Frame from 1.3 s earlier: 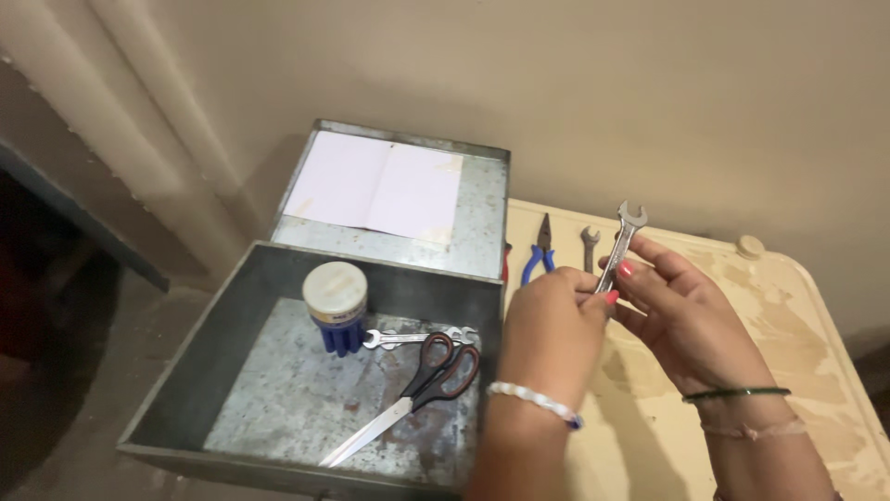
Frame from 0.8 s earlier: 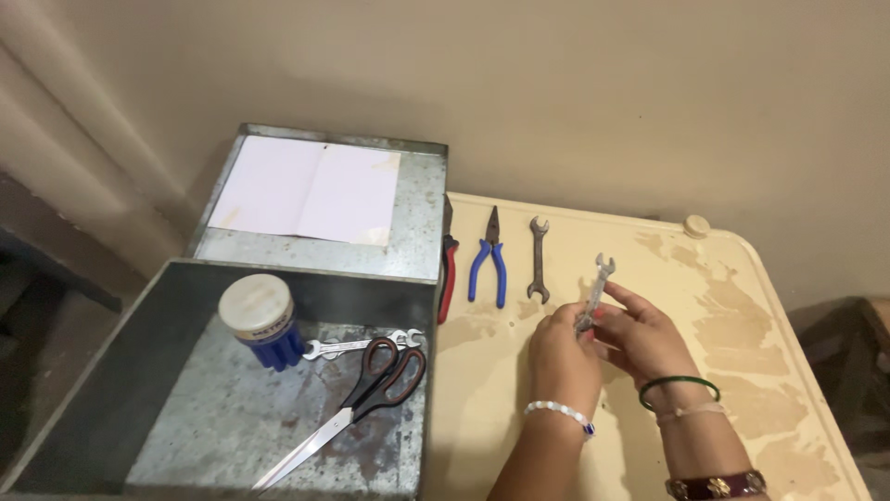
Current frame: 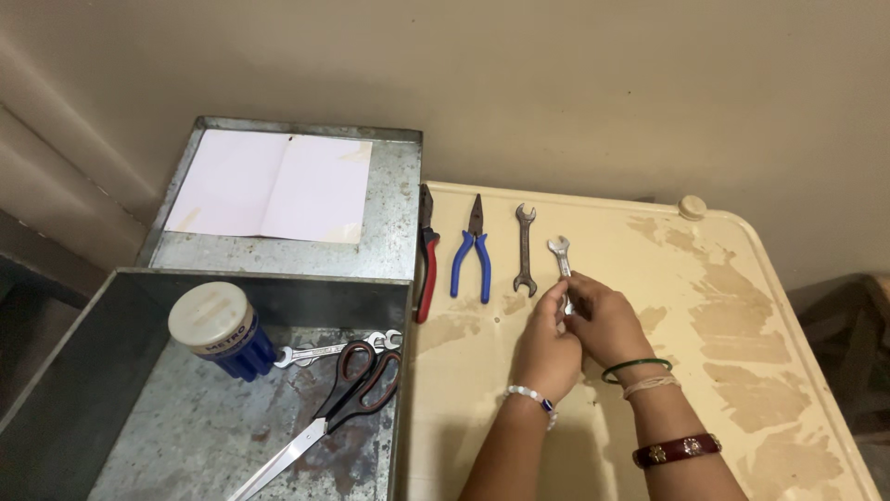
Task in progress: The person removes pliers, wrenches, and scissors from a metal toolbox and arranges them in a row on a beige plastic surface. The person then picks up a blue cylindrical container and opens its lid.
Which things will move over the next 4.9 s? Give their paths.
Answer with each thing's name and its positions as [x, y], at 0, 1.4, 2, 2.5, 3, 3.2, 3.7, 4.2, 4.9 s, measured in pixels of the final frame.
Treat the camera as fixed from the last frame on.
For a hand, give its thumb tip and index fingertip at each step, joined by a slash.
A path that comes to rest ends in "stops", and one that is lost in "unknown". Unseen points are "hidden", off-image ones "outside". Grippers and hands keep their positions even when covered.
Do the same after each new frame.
silver open-ended wrench: [565, 278] [573, 260] stops
silver open-ended wrench: [330, 349] [330, 349] [330, 349] hidden hidden hidden hidden hidden [548, 293]
left hand: [565, 330]/[563, 285] [580, 274]/[568, 248] [408, 258]/[409, 240] [307, 303]/[328, 268] [298, 295]/[313, 265] [298, 292]/[312, 262] [303, 291]/[321, 260] [328, 278]/[334, 255] [542, 334]/[529, 336]
right hand: [569, 317]/[566, 277] [583, 244]/[590, 228] [437, 303]/[429, 281] [344, 348]/[344, 343] [347, 365]/[355, 354] [344, 361]/[351, 352] [358, 359]/[366, 355] [350, 306]/[356, 297] [574, 267]/[553, 258]

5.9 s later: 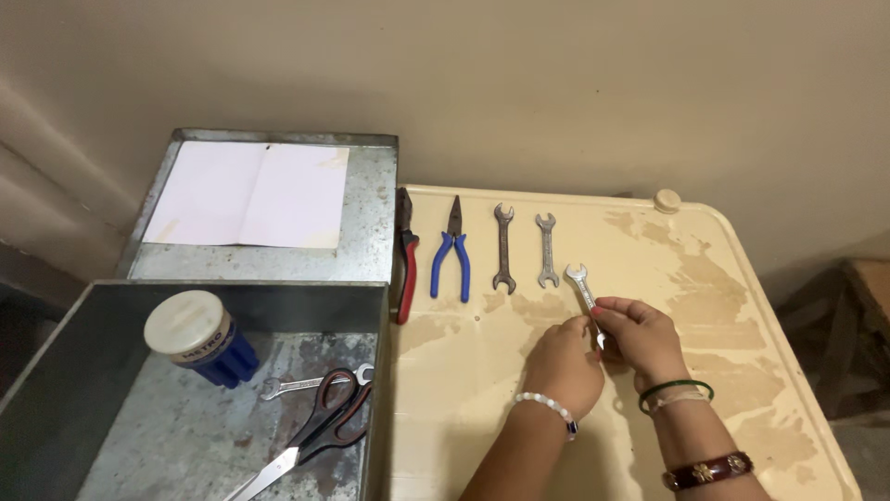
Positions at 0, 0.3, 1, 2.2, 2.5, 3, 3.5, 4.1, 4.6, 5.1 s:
silver open-ended wrench: [590, 305] [594, 289] [593, 267] [586, 260] stops
slim silver open-ended wrench: [317, 383] [317, 383] [317, 383] [317, 383] [317, 383] [317, 383] hidden hidden hidden [418, 299]
left hand: [593, 355]/[586, 321] [595, 368]/[590, 329] [596, 374]/[597, 346] [577, 299]/[579, 282] [508, 274]/[508, 247] [346, 303]/[347, 265] [271, 316]/[281, 289] [281, 314]/[290, 285] [274, 305]/[287, 272] [356, 295]/[361, 256]
right hand: [600, 311]/[598, 308] [595, 299]/[599, 294] [596, 309]/[590, 294] [583, 250]/[586, 241] [529, 255]/[528, 245] [365, 346]/[355, 320] [314, 382]/[318, 372] [316, 391]/[297, 370] [319, 352]/[322, 339] [425, 274]/[420, 282]

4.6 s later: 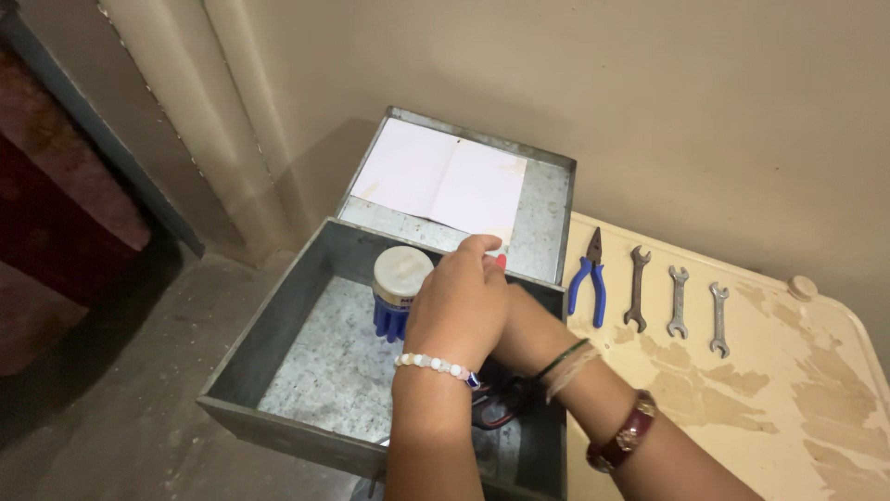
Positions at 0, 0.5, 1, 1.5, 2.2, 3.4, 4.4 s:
slim silver open-ended wrench: hidden [603, 294] [707, 348] [706, 369] [734, 361] [759, 332] hidden
left hand: [490, 265]/[491, 243] [576, 275]/[571, 245] [697, 381]/[685, 385] [701, 401]/[693, 402] [725, 438]/[724, 389] [724, 437]/[732, 405] [749, 320]/[748, 292]
right hand: [466, 320]/[466, 311] [615, 275]/[602, 282] [718, 333]/[695, 325] [706, 388]/[701, 371] [728, 403]/[728, 380] [760, 362]/[755, 350] [774, 303]/[785, 289]

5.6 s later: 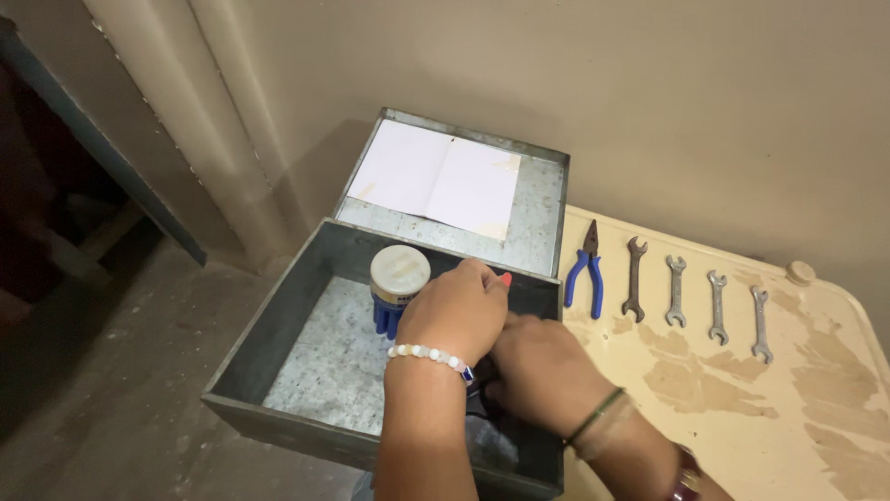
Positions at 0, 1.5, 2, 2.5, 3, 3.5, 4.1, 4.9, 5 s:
slim silver open-ended wrench: [761, 324] [761, 324] [761, 324] [761, 324] [761, 324] [761, 324] [761, 324] [740, 313] [739, 313]
black and red handled scissors: [476, 392] [468, 356] [631, 306] [657, 349] [611, 383] [606, 381] [597, 378] stops
left hand: [493, 281]/[490, 291] [492, 253]/[483, 247] [609, 211]/[594, 184] [683, 370]/[643, 339] [613, 411]/[588, 384] [617, 442]/[588, 385] [704, 390]/[691, 367] [710, 391]/[704, 371] [711, 389]/[703, 370]
right hand: [494, 388]/[489, 353] [490, 351]/[477, 333] [731, 326]/[736, 304] [686, 385]/[686, 383] [627, 426]/[617, 407] [613, 422]/[604, 404] [697, 369]/[690, 365] [717, 340]/[735, 348] [718, 343]/[733, 350]

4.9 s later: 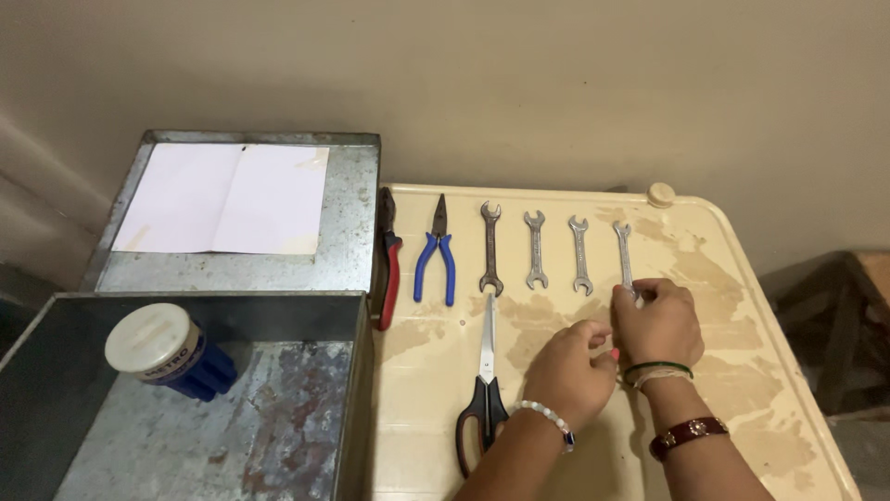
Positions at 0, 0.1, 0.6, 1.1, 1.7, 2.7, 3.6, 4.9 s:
slim silver open-ended wrench: [626, 260] [625, 260] [633, 257] [709, 261] [728, 254] [723, 245] stops
dark rusty wrench: [491, 248] [491, 248] [491, 248] [491, 248] [491, 248] [491, 248] [491, 248] [534, 274]
left hand: [608, 356]/[602, 333] [608, 354]/[601, 331] [608, 357]/[603, 336] [654, 360]/[650, 328] [703, 330]/[707, 275] [699, 326]/[716, 298] [541, 288]/[540, 268] [530, 281]/[513, 266]
right hand: [617, 290]/[638, 292] [618, 294]/[637, 294] [645, 273]/[643, 283] [718, 293]/[710, 289] [735, 281]/[731, 271] [714, 277]/[722, 267] [566, 272]/[565, 266] [561, 290]/[556, 291]

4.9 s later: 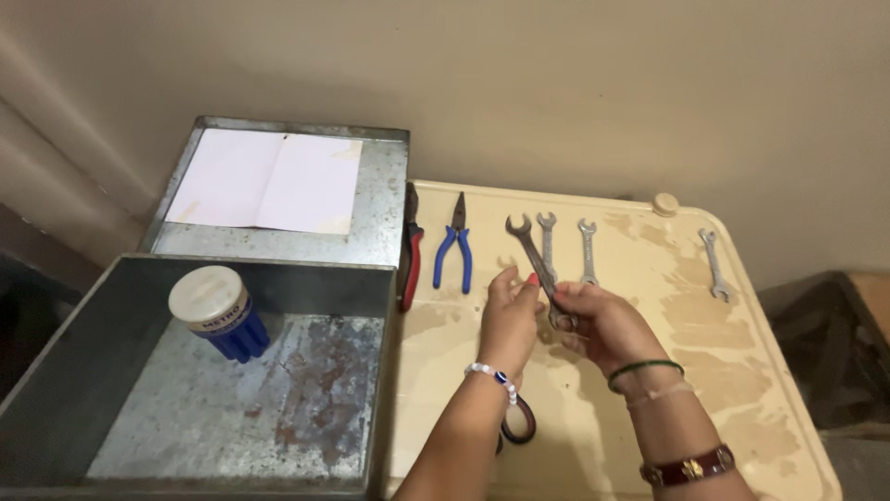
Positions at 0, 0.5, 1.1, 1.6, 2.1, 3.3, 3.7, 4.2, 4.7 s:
silver open-ended wrench: [547, 246] [547, 246] [547, 246] [547, 246] [542, 270] [622, 369] [616, 386] stops
silver open-ended wrench: [588, 253] [588, 253] [588, 253] [588, 253] [588, 253] [588, 253] [588, 253] [595, 285] [626, 301]
dark rusty wrench: [540, 270] [593, 374] [589, 379] [574, 372] stops
left hand: [534, 283]/[518, 270] [621, 387]/[589, 372] [592, 383]/[578, 370] [535, 311]/[517, 292] [541, 322]/[522, 292] [639, 395]/[623, 404] [612, 381]/[602, 389] [588, 359]/[572, 349] [593, 362]/[577, 342]
right hand: [563, 292]/[558, 293] [611, 396]/[605, 400] [600, 369]/[606, 359] [530, 309]/[532, 268] [542, 298]/[558, 292] [634, 388]/[633, 379] [605, 317]/[606, 294] [592, 307]/[606, 301] [633, 318]/[635, 315]

